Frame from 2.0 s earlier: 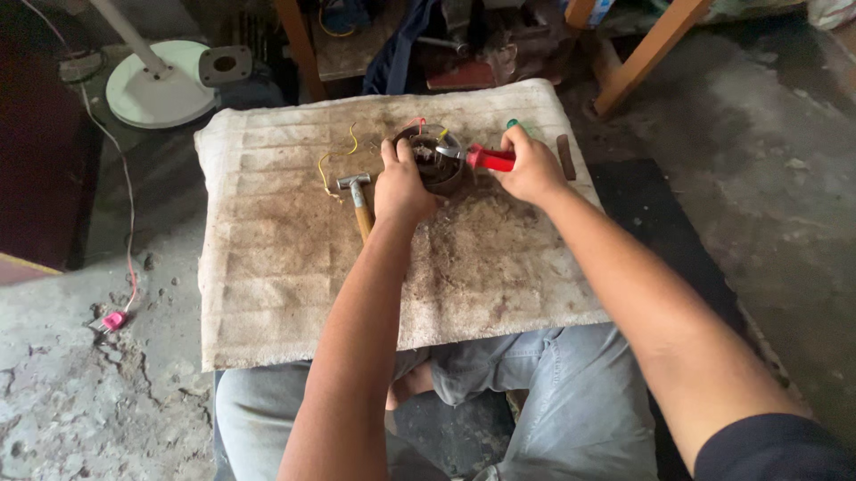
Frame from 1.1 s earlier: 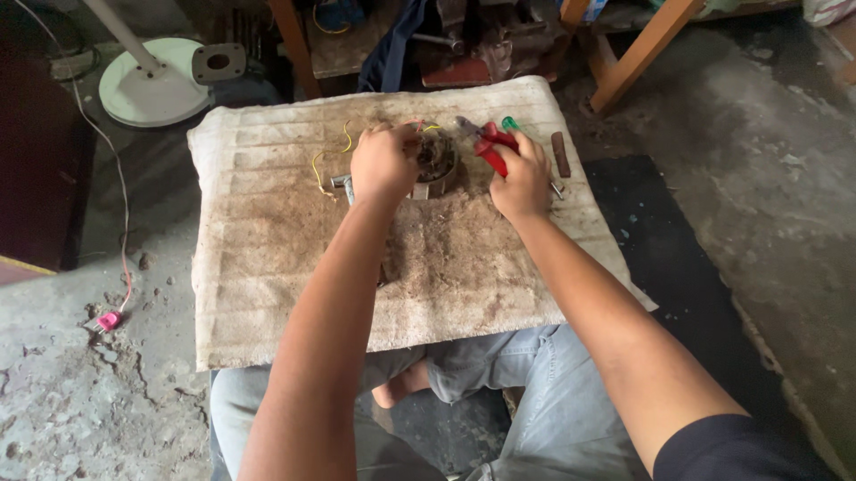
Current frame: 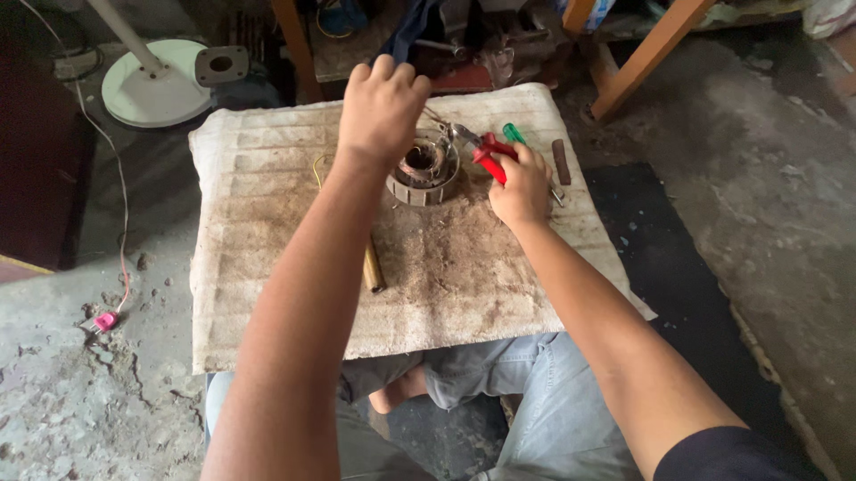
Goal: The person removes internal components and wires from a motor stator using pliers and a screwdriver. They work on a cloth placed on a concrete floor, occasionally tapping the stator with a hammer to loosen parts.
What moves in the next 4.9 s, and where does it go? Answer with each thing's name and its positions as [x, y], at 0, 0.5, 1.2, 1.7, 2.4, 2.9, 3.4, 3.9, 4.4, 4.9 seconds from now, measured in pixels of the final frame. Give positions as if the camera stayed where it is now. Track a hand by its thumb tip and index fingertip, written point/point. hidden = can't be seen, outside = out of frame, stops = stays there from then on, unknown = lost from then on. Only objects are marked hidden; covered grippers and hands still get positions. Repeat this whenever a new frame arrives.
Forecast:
round metal motor stator: [423, 168] [423, 168] [423, 168] [423, 168] [423, 168] [423, 168] [445, 158] [432, 153] [431, 154] [421, 158]
bundle of yellow, red and black wires: [433, 116] [420, 80] [455, 187] [456, 202] [462, 196] [454, 208] [459, 214] [459, 214] [459, 214] [466, 218]
left hand: [403, 101]/[411, 96] [390, 21]/[394, 12] [438, 115]/[426, 72] [427, 169]/[431, 160] [432, 159]/[433, 152] [379, 134]/[372, 136] [428, 166]/[432, 152] [427, 176]/[431, 164] [423, 178]/[428, 168] [454, 160]/[459, 158]

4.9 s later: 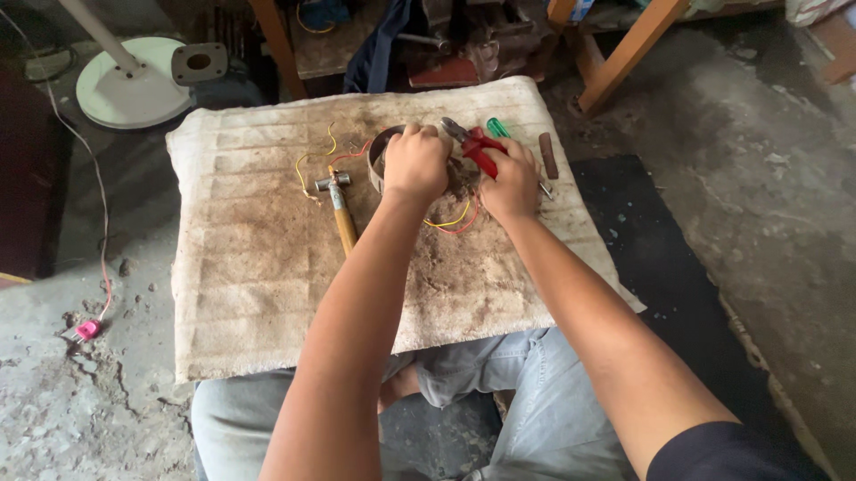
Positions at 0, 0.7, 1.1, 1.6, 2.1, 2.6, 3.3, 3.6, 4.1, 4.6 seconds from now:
bundle of yellow, red and black wires: [452, 216] [414, 157] [358, 126] [279, 183] stops
left hand: [439, 157]/[443, 156] [406, 131]/[404, 126] [334, 111]/[331, 101] [376, 168]/[355, 123] [408, 194]/[393, 166] [411, 193]/[391, 159] stops
right hand: [484, 171]/[481, 150] [486, 181]/[476, 157] [489, 179]/[482, 155] [485, 178]/[485, 157] [471, 172]/[473, 155] [459, 182]/[458, 168] [428, 172]/[417, 171] [423, 176]/[423, 174] [428, 171]/[436, 170] [426, 168]/[415, 166]

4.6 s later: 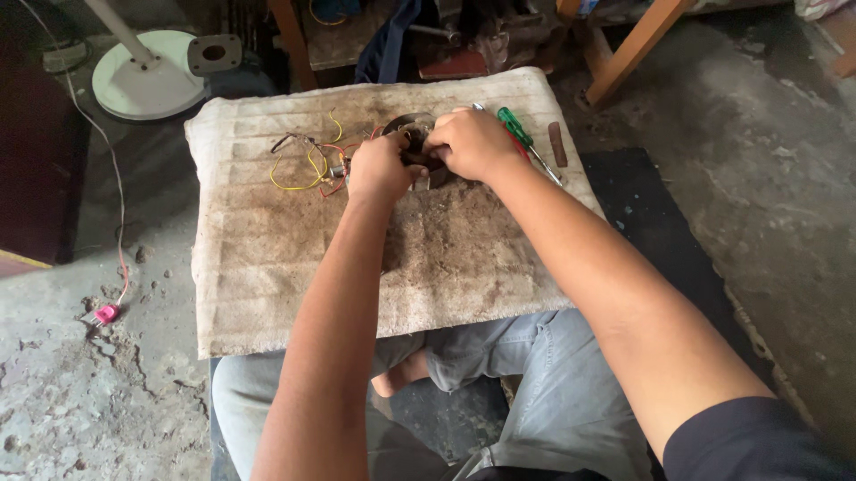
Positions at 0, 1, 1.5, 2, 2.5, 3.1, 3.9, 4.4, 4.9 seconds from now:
right hand: [440, 152]/[429, 150] [415, 105]/[421, 103] [441, 153]/[431, 139] [438, 149]/[432, 139] [442, 150]/[432, 144] [448, 143]/[437, 138] [441, 166]/[448, 160] [443, 162]/[446, 157] [432, 137]/[430, 130]

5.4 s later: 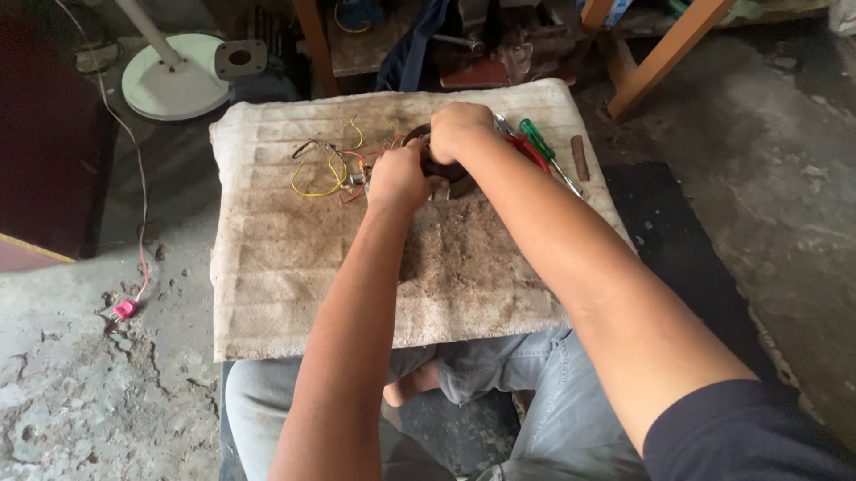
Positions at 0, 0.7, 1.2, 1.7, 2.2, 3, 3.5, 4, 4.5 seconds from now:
left hand: [444, 187]/[426, 151] [445, 189]/[423, 155] [445, 188]/[412, 139] [442, 190]/[400, 134] [436, 191]/[395, 125] [443, 193]/[395, 127] [444, 193]/[397, 131] [438, 191]/[398, 133] [440, 181]/[438, 164]
right hand: [447, 148]/[448, 139] [487, 73]/[491, 82] [446, 168]/[445, 112] [445, 179]/[445, 122] [412, 143]/[448, 128] [424, 133]/[424, 134] [463, 94]/[461, 97] [439, 173]/[429, 126] [485, 179]/[482, 153]

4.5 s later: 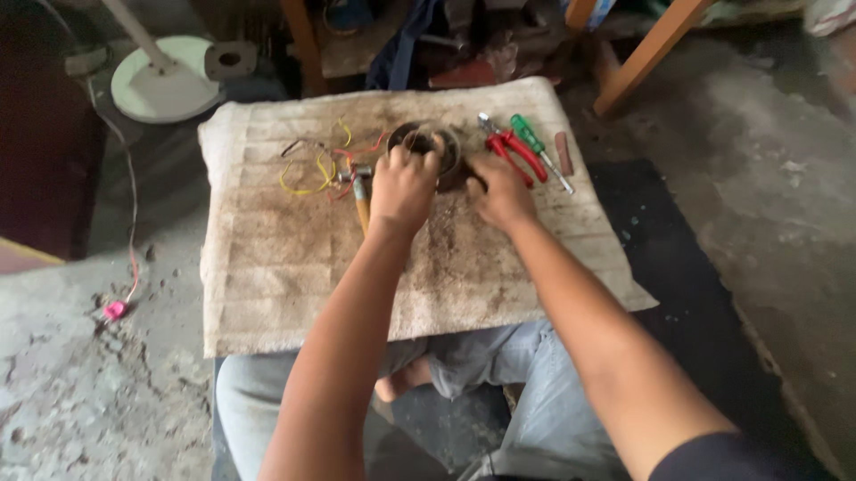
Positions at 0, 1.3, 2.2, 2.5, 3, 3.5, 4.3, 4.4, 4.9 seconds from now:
left hand: [426, 182]/[423, 165] [421, 121]/[390, 147] [422, 161]/[402, 141] [429, 203]/[411, 161] [423, 196]/[419, 155] [431, 199]/[422, 163] [420, 186]/[439, 161] [420, 185]/[437, 162] [414, 182]/[446, 156]
right hand: [469, 180]/[466, 154] [463, 188]/[483, 137] [472, 188]/[476, 145] [469, 189]/[471, 146] stops

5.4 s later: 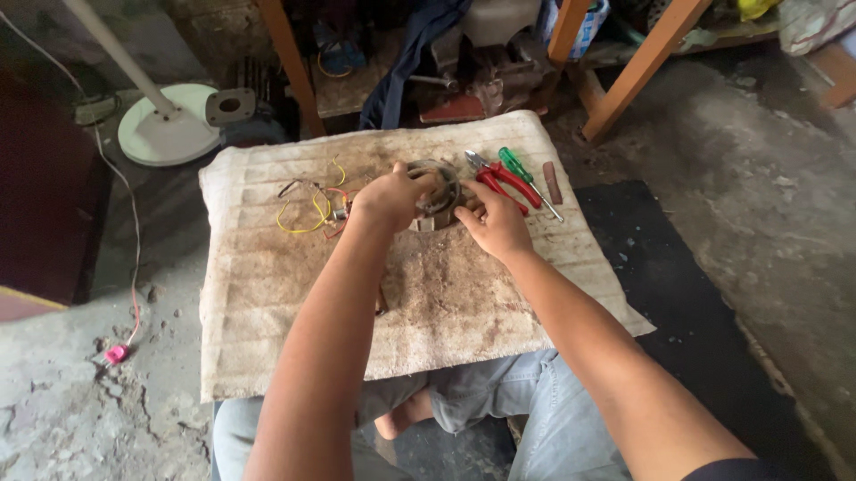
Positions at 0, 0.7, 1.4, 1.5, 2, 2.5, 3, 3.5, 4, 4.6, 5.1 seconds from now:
round metal motor stator: [431, 192] [427, 194] [426, 184] [427, 185] [426, 182] [422, 185] [405, 190] stops
green-handled screwdriver: [515, 166] [515, 166] [515, 166] [510, 160] [519, 158] [495, 142] [438, 179] [446, 170] [438, 176] [428, 184] [425, 199]
metal screwdriver shaft: [547, 203] [547, 203] hidden hidden hidden [518, 163] [453, 177] [467, 142] [571, 134] [447, 187] [440, 197]
left hand: [414, 214]/[433, 185] [412, 215]/[441, 186] [416, 211]/[414, 182] [417, 210]/[417, 180] [418, 210]/[416, 176] [415, 210]/[419, 145] [437, 196]/[427, 167] [452, 184]/[438, 178] [454, 235]/[447, 225] [435, 195]/[440, 175] [427, 213]/[419, 193]
right hand: [457, 213]/[461, 180] [454, 216]/[459, 182] [500, 209]/[525, 168] [505, 203]/[522, 168] [536, 181]/[534, 162] [516, 170]/[518, 153] [461, 181]/[463, 166] [470, 136]/[460, 137] [576, 109]/[564, 110] [460, 191]/[459, 185] [447, 204]/[453, 193]

